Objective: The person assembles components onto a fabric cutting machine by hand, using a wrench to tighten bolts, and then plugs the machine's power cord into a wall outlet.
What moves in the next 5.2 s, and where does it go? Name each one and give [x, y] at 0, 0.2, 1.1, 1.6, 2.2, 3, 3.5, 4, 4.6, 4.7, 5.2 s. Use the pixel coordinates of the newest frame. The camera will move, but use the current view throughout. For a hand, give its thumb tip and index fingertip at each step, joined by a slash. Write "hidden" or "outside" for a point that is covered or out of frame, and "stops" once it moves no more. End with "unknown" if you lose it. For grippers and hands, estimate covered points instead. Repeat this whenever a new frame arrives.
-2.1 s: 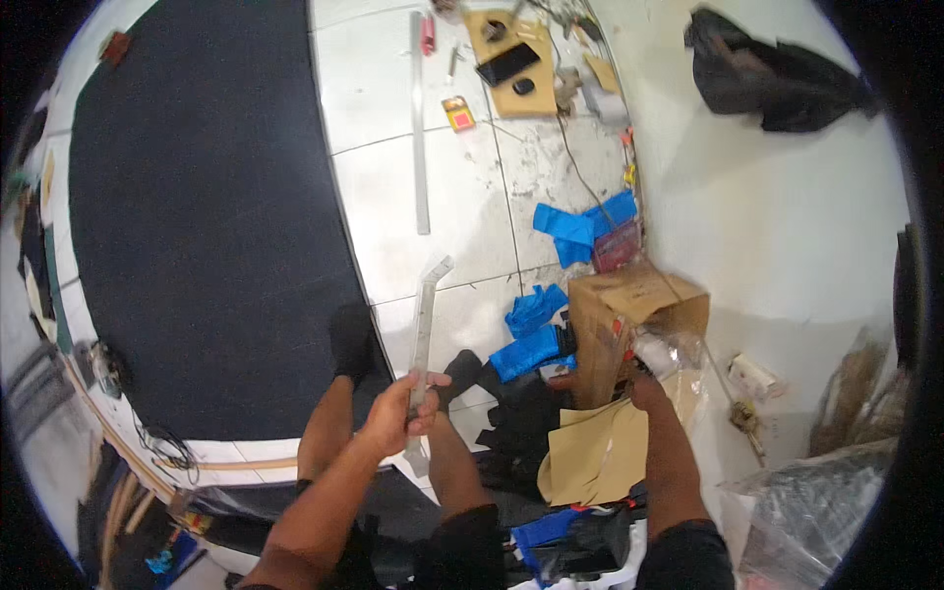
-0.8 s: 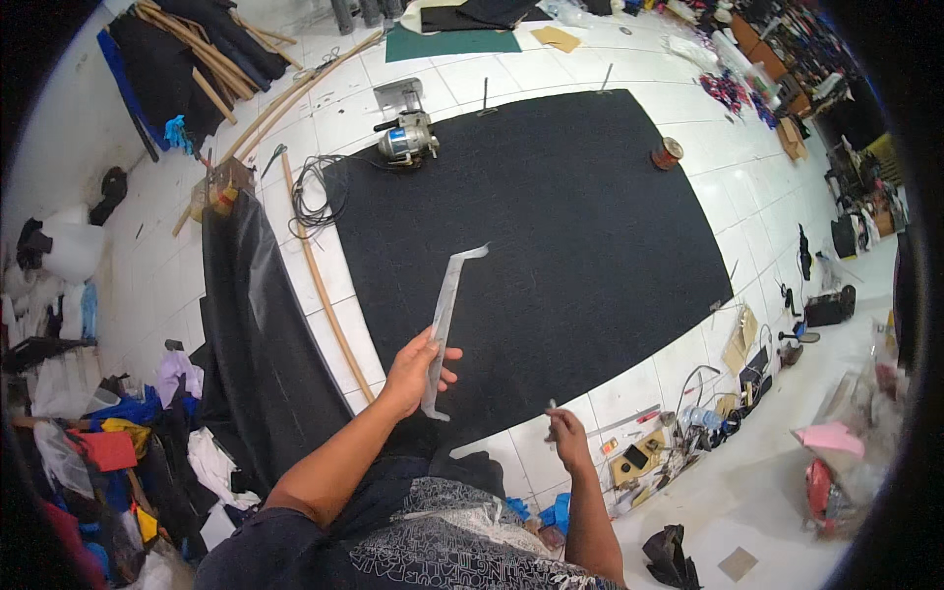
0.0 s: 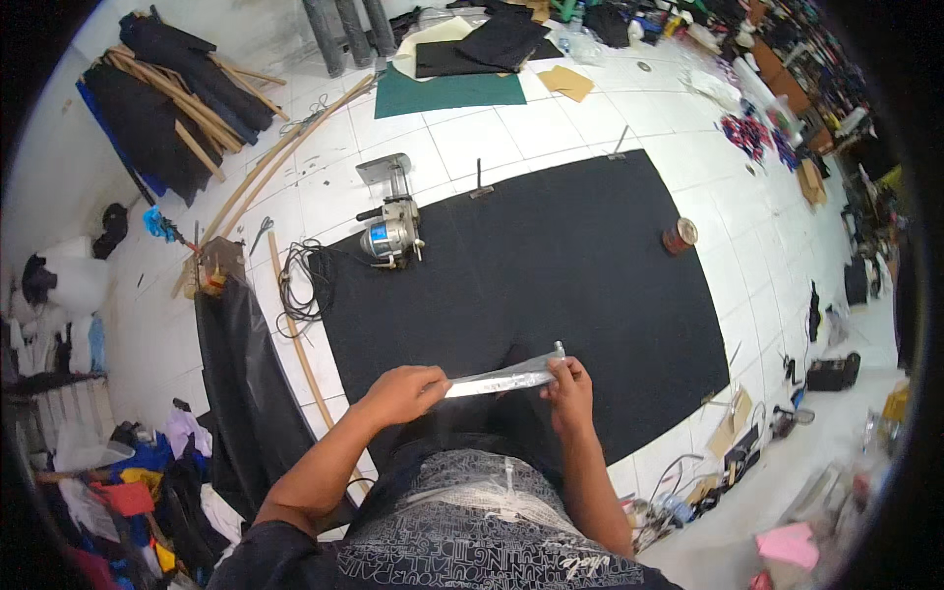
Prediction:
clear plastic pack of long blades: [494, 382] [521, 281] [511, 30] [486, 8] [380, 0] [356, 53] [372, 65] [417, 140] [425, 166] stops
small metal T-handle wrench: [561, 354] [569, 255] [593, 71] [529, 19] outside [351, 40] [355, 74] [405, 149] [416, 177] [413, 180] [407, 185]
left hand: [446, 385]/[439, 386] [474, 317]/[464, 318] [509, 51]/[509, 55] [480, 15]/[472, 20] [390, 1]/[379, 14] [354, 49]/[352, 58] [373, 69]/[372, 76] [417, 136]/[420, 146] [425, 174]/[428, 179] stops
right hand: [555, 358]/[548, 362] [564, 256]/[565, 271] [596, 69]/[591, 72] [530, 15]/[524, 22] outside [357, 37]/[356, 45] [362, 59]/[358, 69] [400, 140]/[403, 145] [418, 166]/[420, 179] [416, 169]/[418, 181] [415, 177]/[415, 186]

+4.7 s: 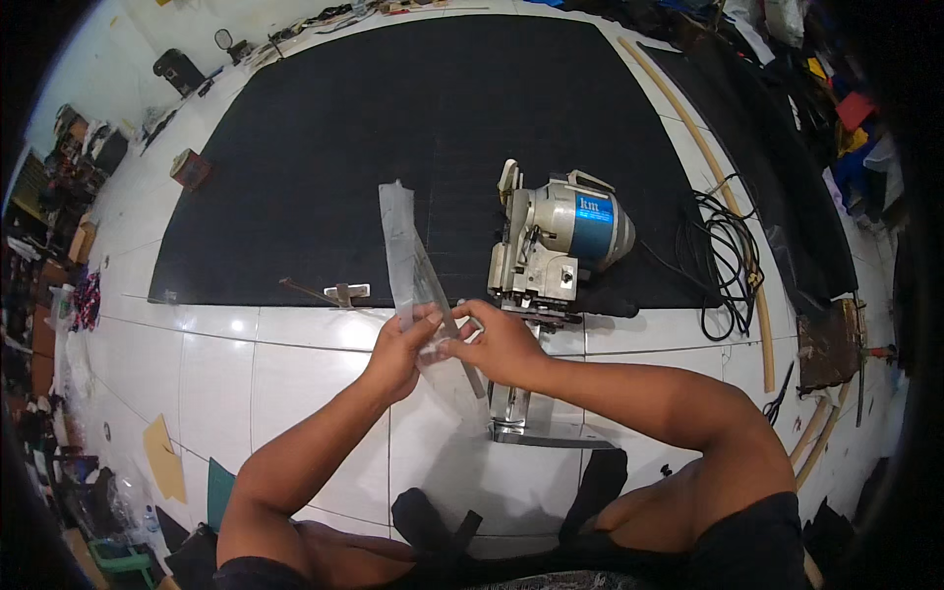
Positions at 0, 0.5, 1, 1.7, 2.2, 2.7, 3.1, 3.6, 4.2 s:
clear plastic pack of long blades: [420, 288] [432, 315] [439, 322] [404, 343] [422, 348] [420, 336] stops
small metal T-handle wrench: [469, 324] [491, 330] [494, 336] [557, 299] [619, 324] [664, 343] [649, 285] [658, 279] [660, 285]
left hand: [435, 316]/[438, 311] [430, 320]/[440, 313] [446, 329]/[448, 325] [410, 351]/[397, 337] [418, 316]/[410, 304] [483, 275]/[479, 278] [487, 272]/[485, 275] [497, 272]/[498, 275] [498, 272]/[496, 274]
right hand: [447, 348]/[458, 322] [461, 345]/[472, 328] [474, 348]/[480, 327] [568, 292]/[567, 293] [681, 301]/[693, 325] [641, 288]/[630, 308] [639, 232]/[630, 250] [639, 232]/[632, 251] [642, 237]/[638, 247]

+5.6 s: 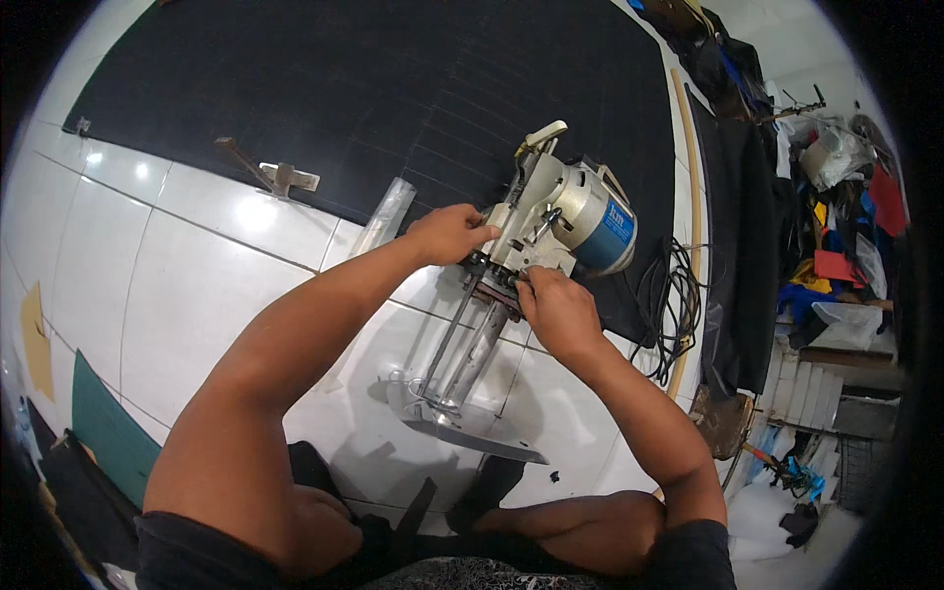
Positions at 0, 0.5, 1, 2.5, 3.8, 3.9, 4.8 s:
small metal T-handle wrench: [521, 276] [511, 270] [510, 275] [514, 278] [551, 438] stops
left hand: [497, 232]/[475, 222] [499, 233]/[475, 222] [498, 233]/[478, 226] [495, 236]/[474, 223] [403, 313]/[369, 279] [403, 320]/[369, 287] [465, 346]/[457, 321]
right hand: [523, 288]/[532, 286] [521, 282]/[530, 269] [524, 289]/[530, 274] [538, 312]/[524, 302] [565, 441]/[572, 436] [563, 440]/[573, 434] [545, 479]/[552, 471]

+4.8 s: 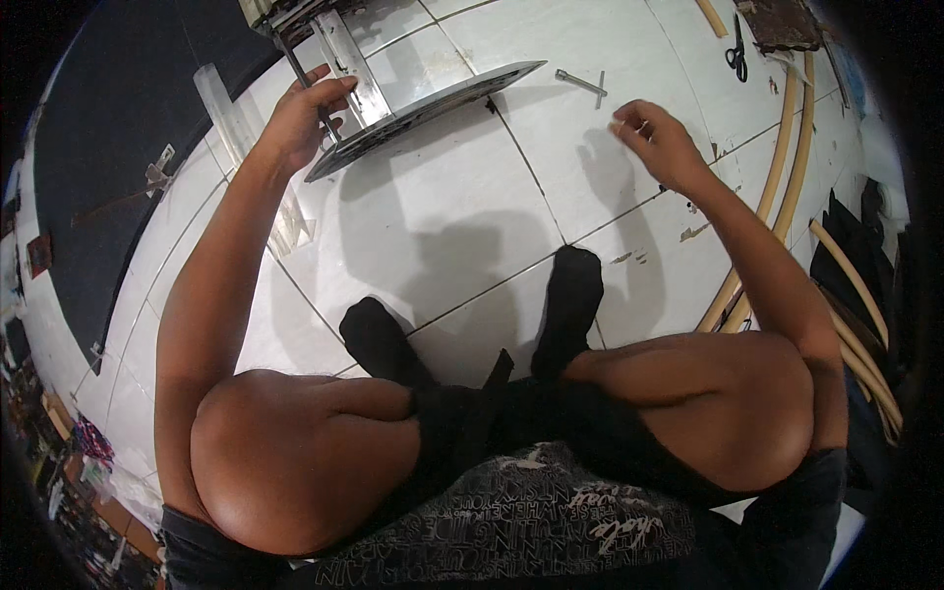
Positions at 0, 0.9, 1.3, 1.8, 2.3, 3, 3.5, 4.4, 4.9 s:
long bare steel blade: hidden hidden hidden [391, 149] [382, 153] [399, 164] [452, 207] [505, 182] [505, 182]
left hand: [347, 78]/[341, 75] [349, 82]/[339, 67] [350, 77]/[349, 67] [364, 104]/[360, 90] [346, 105]/[348, 94] [292, 103]/[308, 100] [291, 81]/[303, 78] [246, 108]/[256, 101] [196, 159]/[197, 153]
right hand: [617, 129]/[621, 117] [412, 131]/[414, 131] [411, 136]/[413, 131] [411, 133]/[413, 134] [389, 157]/[394, 165] [436, 208]/[437, 216] [505, 272]/[508, 278] [589, 224]/[594, 221] [609, 195]/[623, 200]

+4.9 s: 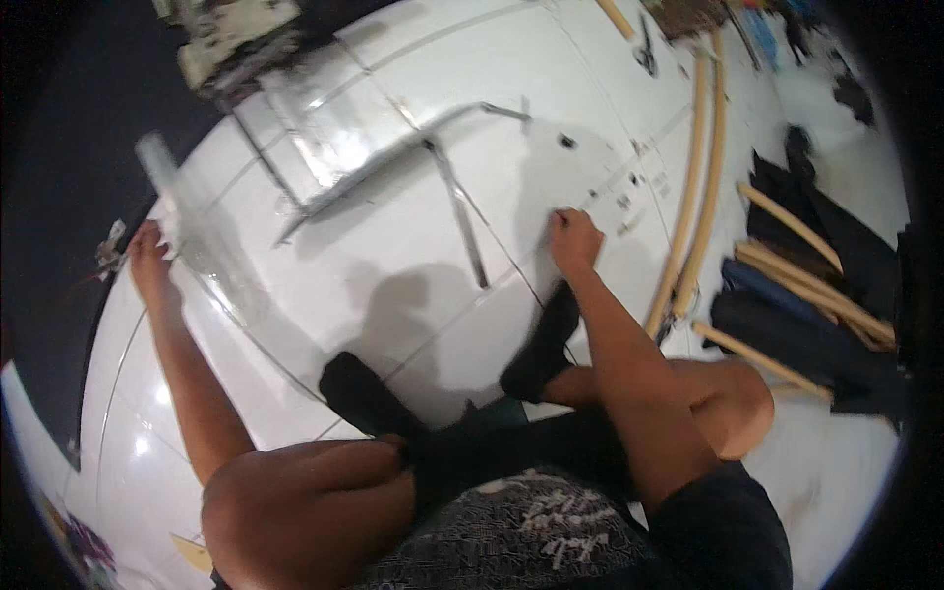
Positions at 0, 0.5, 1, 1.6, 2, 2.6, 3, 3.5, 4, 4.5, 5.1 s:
clear plastic pack of long blades: [199, 236] [204, 222] [191, 226] [246, 284] [250, 280] [259, 286] [263, 288] [265, 290] [269, 292] [277, 289] [278, 293]
left hand: [151, 227]/[150, 221] [222, 212]/[189, 226] [193, 215]/[201, 214] [241, 269]/[244, 255] [259, 280]/[259, 258] [279, 281]/[268, 259] [271, 288]/[272, 268] [275, 290]/[277, 267] [289, 278]/[289, 268] [298, 277]/[298, 271] [300, 283]/[301, 275]
right hand: [551, 215]/[564, 218] [438, 282]/[454, 282] [377, 308]/[379, 300] [280, 281]/[277, 260] [295, 277]/[291, 258] [299, 302]/[294, 270] [303, 302]/[300, 268] [310, 303]/[305, 279] [312, 285]/[311, 267] [318, 284]/[326, 278] [317, 288]/[330, 285]

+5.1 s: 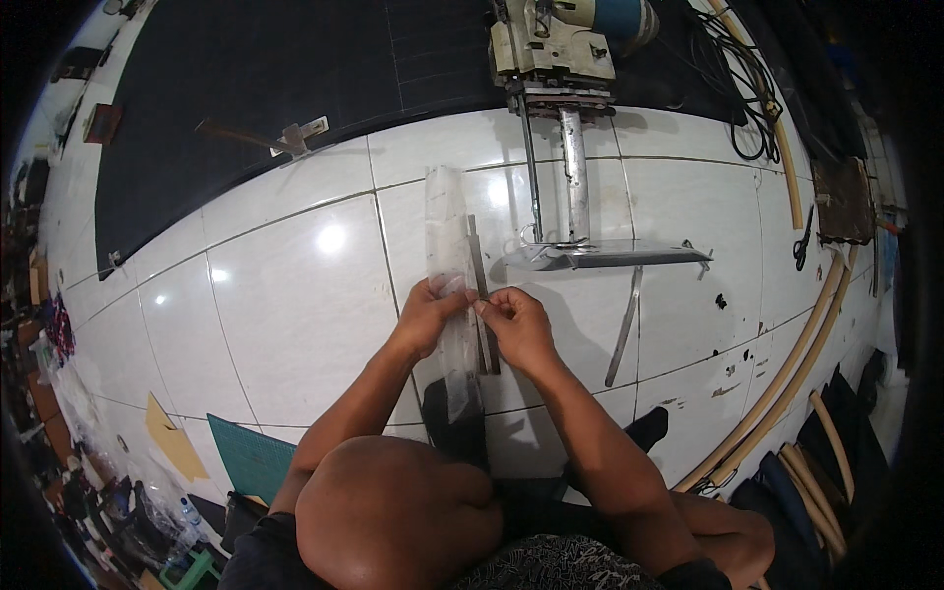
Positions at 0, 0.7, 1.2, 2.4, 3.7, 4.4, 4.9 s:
clear plastic pack of long blades: [453, 291] [449, 295] [439, 290] [439, 285] [436, 277] [427, 272] [419, 274]
long steel blade in clear sleeve: [482, 294] [486, 300] [500, 295] [508, 290] stops
left hand: [474, 293]/[475, 286] [470, 295]/[471, 288] [454, 284]/[452, 275] [446, 290]/[449, 258] [447, 293]/[442, 254] [440, 290]/[447, 251] [436, 283]/[442, 250]
right hand: [481, 305]/[490, 309] [484, 306]/[485, 312] [501, 299]/[501, 303] [484, 304]/[489, 295] [471, 322]/[477, 309] [467, 325]/[471, 311] [463, 326]/[474, 317]

